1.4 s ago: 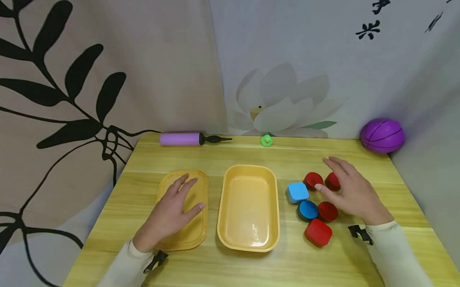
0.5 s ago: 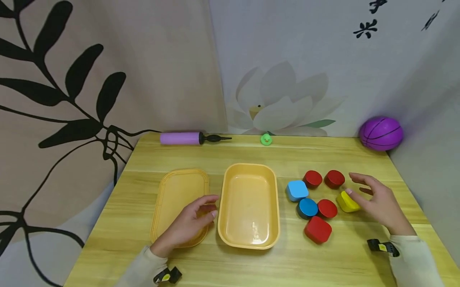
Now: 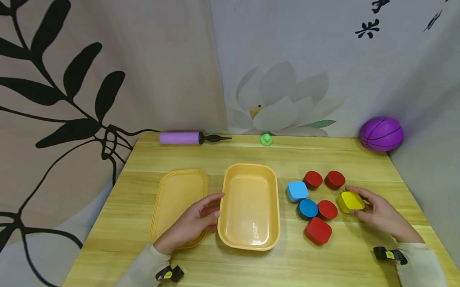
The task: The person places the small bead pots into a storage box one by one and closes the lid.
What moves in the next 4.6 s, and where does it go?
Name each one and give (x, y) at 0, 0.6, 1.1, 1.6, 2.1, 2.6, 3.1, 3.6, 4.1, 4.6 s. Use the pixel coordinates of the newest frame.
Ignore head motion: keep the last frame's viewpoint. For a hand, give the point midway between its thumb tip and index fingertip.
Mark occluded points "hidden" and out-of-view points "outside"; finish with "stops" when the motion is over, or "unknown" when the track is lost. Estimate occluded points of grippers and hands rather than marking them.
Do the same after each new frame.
yellow square bead pot: (350, 202) (348, 201) (344, 196) (317, 189) (289, 193) (261, 205) (242, 223) (234, 227) stops
right hand: (342, 198) (343, 198) (338, 194) (312, 188) (282, 194) (252, 205) (235, 224) (229, 227) (234, 221) (257, 203)

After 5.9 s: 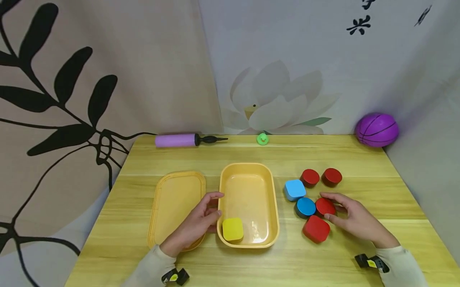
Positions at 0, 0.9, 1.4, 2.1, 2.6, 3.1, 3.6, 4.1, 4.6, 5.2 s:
red round bead pot: (326, 207) (325, 199) (304, 193) (269, 205) (253, 223) (253, 229) stops
right hand: (316, 204) (317, 198) (297, 192) (261, 205) (245, 225) (245, 232) (246, 224) (269, 201) (300, 182) (328, 170)

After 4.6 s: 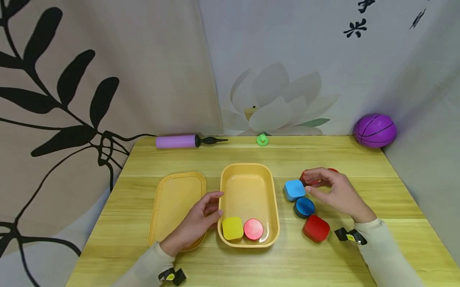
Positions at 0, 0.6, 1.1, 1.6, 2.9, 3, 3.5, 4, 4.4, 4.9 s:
red round bead pot: (332, 171) (332, 171) (331, 177) (331, 177) (296, 179) (290, 181) (258, 191) (238, 204) (232, 207) (231, 209)
right hand: (299, 182) (327, 170) (328, 174) (327, 175) (291, 177) (285, 180) (252, 192) (233, 205) (228, 207) (228, 208)

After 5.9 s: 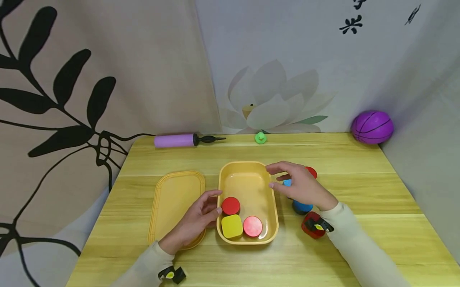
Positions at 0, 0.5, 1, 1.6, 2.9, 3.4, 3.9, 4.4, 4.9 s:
red round bead pot: (311, 172) (311, 172) (311, 172) (308, 174) (280, 175) (258, 189) (248, 203) (248, 211) (249, 210)
right hand: (263, 177) (296, 167) (305, 169) (305, 174) (275, 175) (252, 189) (242, 204) (241, 211) (241, 205)

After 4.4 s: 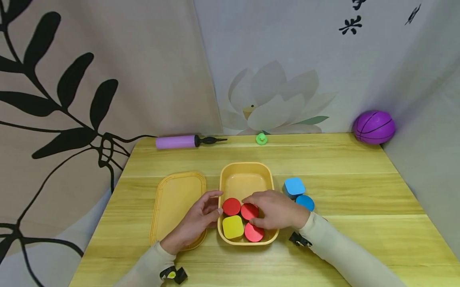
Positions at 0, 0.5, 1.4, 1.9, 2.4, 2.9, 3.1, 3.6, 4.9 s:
light blue square bead pot: (294, 187) (294, 187) (294, 187) (294, 188) (295, 185) (293, 181) (291, 179) (273, 178) (234, 188)
right hand: (242, 212) (242, 205) (284, 177) (288, 184) (288, 183) (287, 179) (284, 178) (266, 178) (227, 190)

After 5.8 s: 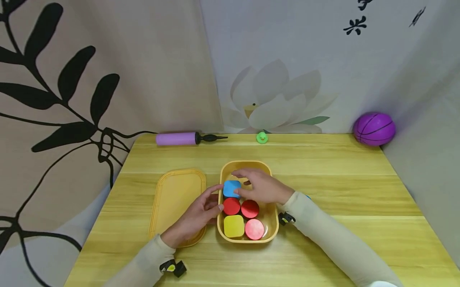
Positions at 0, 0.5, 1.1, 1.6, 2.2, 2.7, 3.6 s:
blue round bead pot: (303, 203) (303, 203) (303, 203) (303, 203) (303, 203) (304, 199) (283, 178)
right hand: (229, 183) (245, 173) (283, 176) (294, 192) (292, 202) (292, 199) (272, 178)

